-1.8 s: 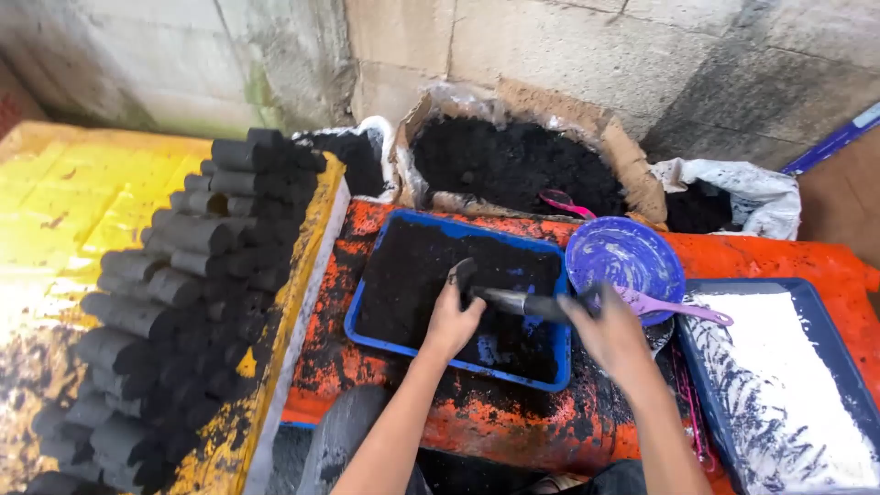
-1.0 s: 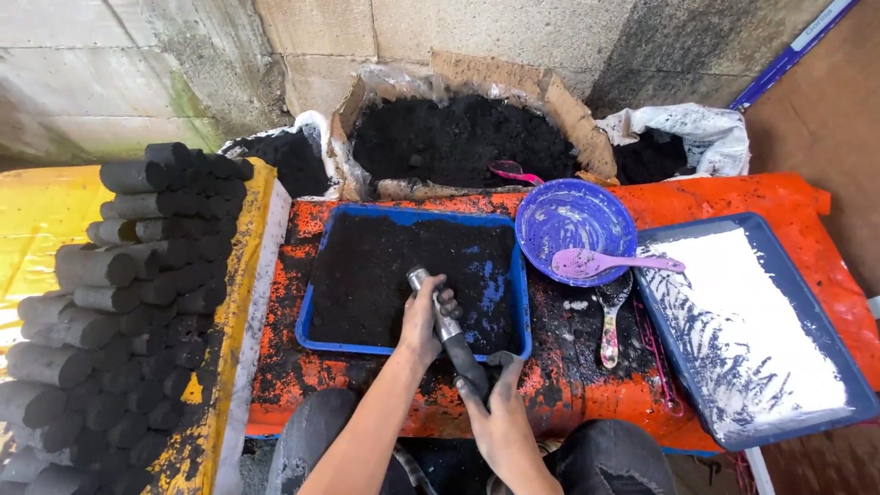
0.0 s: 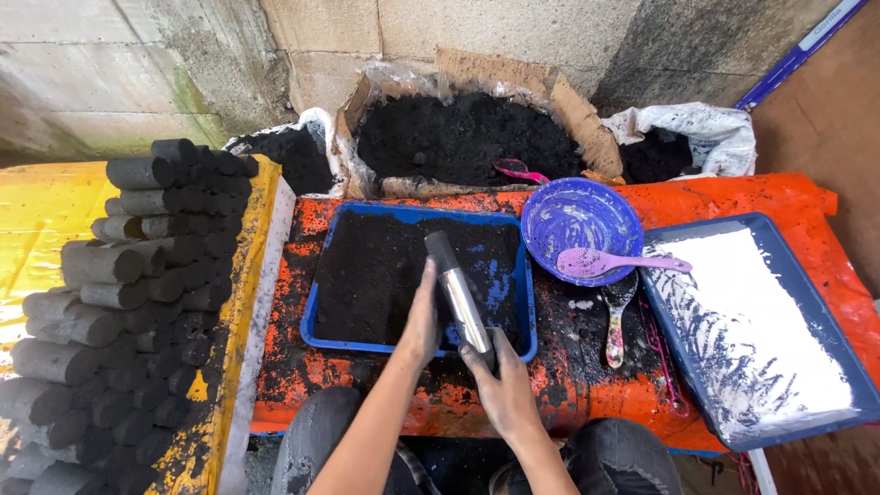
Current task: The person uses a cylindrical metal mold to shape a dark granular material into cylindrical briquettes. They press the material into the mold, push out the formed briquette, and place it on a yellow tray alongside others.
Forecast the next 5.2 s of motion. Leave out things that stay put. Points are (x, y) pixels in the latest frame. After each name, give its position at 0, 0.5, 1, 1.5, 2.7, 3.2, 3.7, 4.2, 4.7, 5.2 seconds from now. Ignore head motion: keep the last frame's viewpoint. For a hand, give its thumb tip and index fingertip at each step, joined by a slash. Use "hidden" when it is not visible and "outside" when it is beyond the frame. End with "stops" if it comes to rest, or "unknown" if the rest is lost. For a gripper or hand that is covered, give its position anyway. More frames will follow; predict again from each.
metal tube mold: (465, 311) (444, 324) (439, 328) (438, 326) (491, 290) (496, 280) (516, 290) (508, 298) stops
black plunger rod: (483, 357) (468, 366) (464, 369) (464, 368) (506, 338) (511, 329) (529, 338) (522, 344) stops
black cylindrical briquette: (441, 252) (410, 273) (406, 279) (406, 276) (421, 284) (366, 271) outside outside outside outside
left hand: (427, 263)/(469, 285) (391, 241)/(415, 241) (396, 243)/(408, 255) (390, 245)/(404, 257) (420, 253)/(424, 249) (403, 235)/(395, 231) (50, 385)/outside outside outside outside
right hand: (461, 350)/(474, 327) (446, 363)/(462, 342) (440, 367)/(461, 345) (442, 366)/(453, 357) (491, 323)/(522, 314) (499, 318)/(507, 318) (517, 326)/(518, 315) (507, 333)/(514, 321) (508, 331)/(535, 315) (506, 331)/(535, 316)

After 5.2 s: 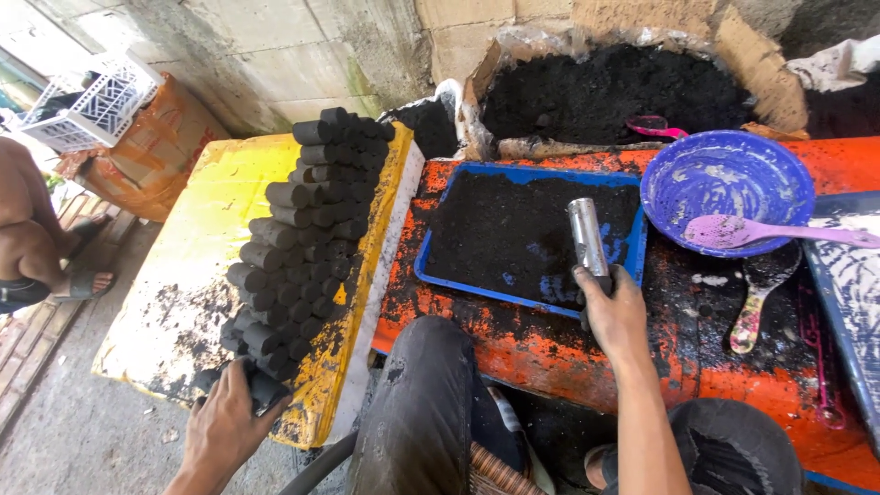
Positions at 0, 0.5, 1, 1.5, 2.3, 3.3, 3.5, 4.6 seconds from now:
metal tube mold: (588, 238) (586, 238) (585, 239) (584, 240) (516, 224) (479, 202) (489, 208) (466, 165)
black plunger rod: (598, 285) (599, 282) (600, 283) (602, 279) (548, 253) (592, 224) (623, 220) hidden
left hand: (294, 397)/(243, 367) (284, 406)/(252, 372) (281, 399)/(251, 367) (381, 316)/(373, 287) (521, 198)/(514, 200) (451, 187)/(453, 185) (466, 180)/(484, 183) (480, 170)/(462, 160)
right hand: (577, 269)/(623, 266) (572, 268)/(620, 264) (574, 270)/(604, 264) (575, 271)/(613, 265) (540, 284)/(582, 280) (643, 248)/(686, 253) (623, 257)/(675, 239) (507, 214)/(529, 177)

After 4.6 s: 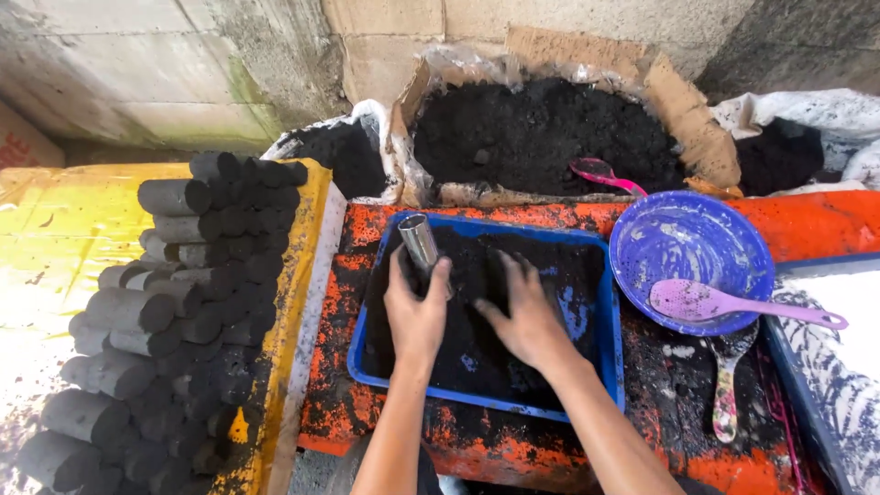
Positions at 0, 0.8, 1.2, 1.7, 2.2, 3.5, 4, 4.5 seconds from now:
metal tube mold: (422, 250) (425, 246) (521, 291) (489, 282) (490, 287) (489, 284) (489, 284) (502, 296)
left hand: (444, 261)/(414, 241) (450, 260)/(421, 245) (536, 315)/(519, 285) (505, 301)/(484, 264) (509, 302)/(495, 279) (506, 303)/(491, 277) (509, 301)/(492, 273) (513, 306)/(493, 275)
right hand: (476, 309)/(498, 257) (487, 336)/(498, 316) (577, 230)/(545, 229) (526, 319)/(527, 299) (485, 378)/(501, 388) (472, 389)/(478, 344) (505, 370)/(504, 371) (566, 267)/(545, 253)

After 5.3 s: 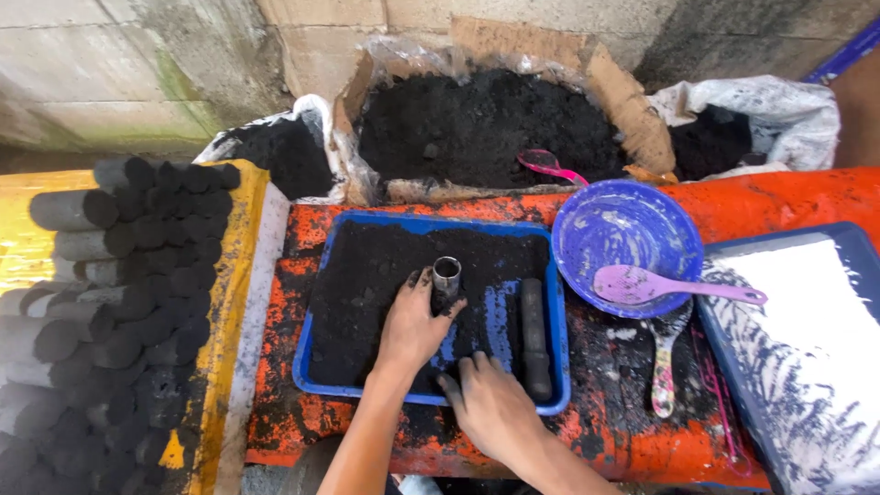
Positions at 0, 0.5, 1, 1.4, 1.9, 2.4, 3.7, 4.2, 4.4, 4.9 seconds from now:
right hand: (440, 380)/(461, 386) (533, 237)/(502, 236) (454, 317)/(471, 278) (397, 392)/(403, 358) (416, 382)/(423, 374) (496, 235)/(475, 237) (525, 247)/(502, 283) (500, 252)/(496, 242) (445, 332)/(464, 296) (384, 394)/(394, 399)

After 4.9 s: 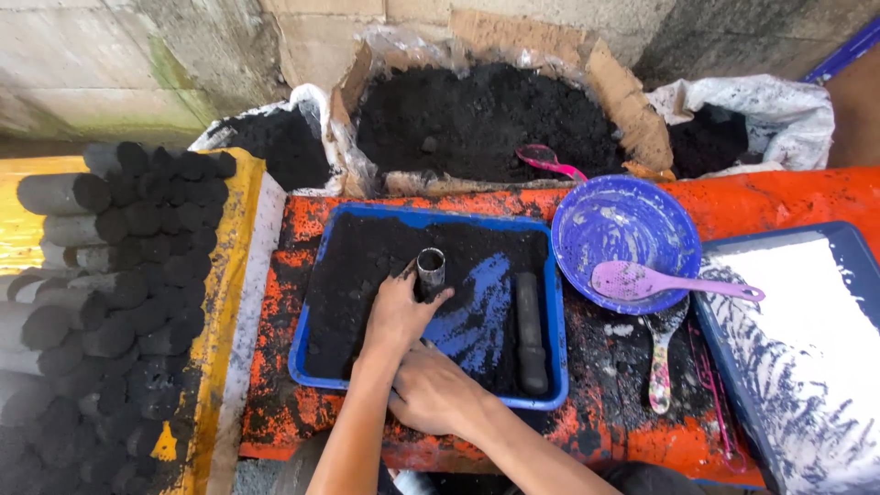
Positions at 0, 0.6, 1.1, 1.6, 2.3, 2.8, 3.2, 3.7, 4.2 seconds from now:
metal tube mold: (430, 272) (433, 272) (456, 278) (465, 285) (478, 311) (485, 313) (483, 313) (475, 322) (484, 324)
black plunger rod: (529, 331) (529, 331) (529, 331) (527, 318) (557, 280) (556, 296) (494, 292) (447, 313) (485, 332)
left hand: (451, 291)/(430, 261) (453, 287)/(426, 264) (461, 294)/(448, 277) (486, 305)/(467, 273) (487, 325)/(476, 305) (488, 329)/(477, 293) (492, 334)/(475, 300) (495, 337)/(479, 309) (495, 344)/(488, 330)
right hand: (382, 389)/(392, 393) (468, 302)/(473, 315) (504, 246)/(478, 236) (498, 383)/(527, 305) (540, 272)/(565, 266) (547, 288)/(566, 279) (489, 290)/(487, 250) (473, 312)/(454, 264) (492, 328)/(477, 297)

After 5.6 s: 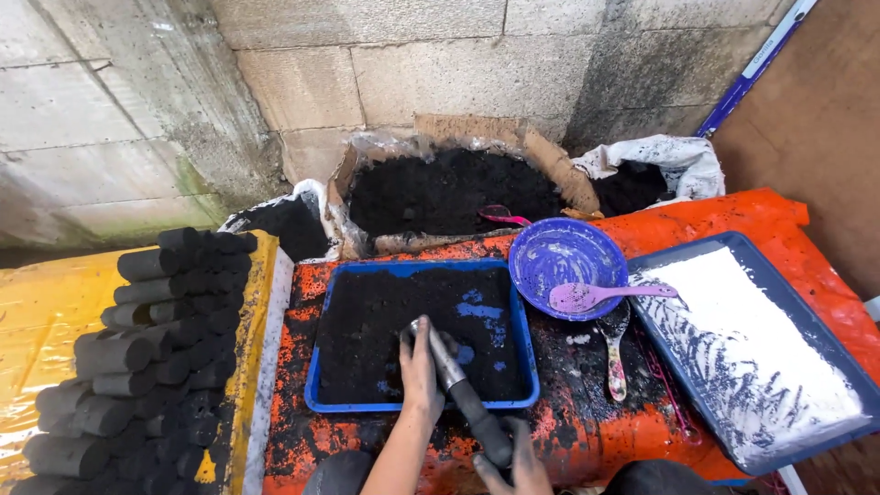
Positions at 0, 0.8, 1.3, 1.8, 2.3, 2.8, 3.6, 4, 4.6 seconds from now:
metal tube mold: (437, 353) (440, 357) (447, 361) (450, 361) (453, 383) (476, 417) stops
black plunger rod: (481, 419) (467, 420) (469, 421) (471, 421) (429, 450) (424, 468) stops
black cylindrical briquette: hidden (422, 316) (426, 310) (427, 307) (476, 323) (525, 368) stops
left hand: (425, 318)/(424, 318) (451, 332)/(441, 337) (458, 335)/(452, 342) (462, 335)/(454, 342) (482, 368)/(477, 360) (511, 417)/(500, 421) stops
right hand: (473, 455)/(500, 423) (459, 433)/(472, 445) (456, 424)/(465, 423) (455, 414)/(463, 420) (519, 362)/(520, 357) (509, 368)/(509, 358) stops

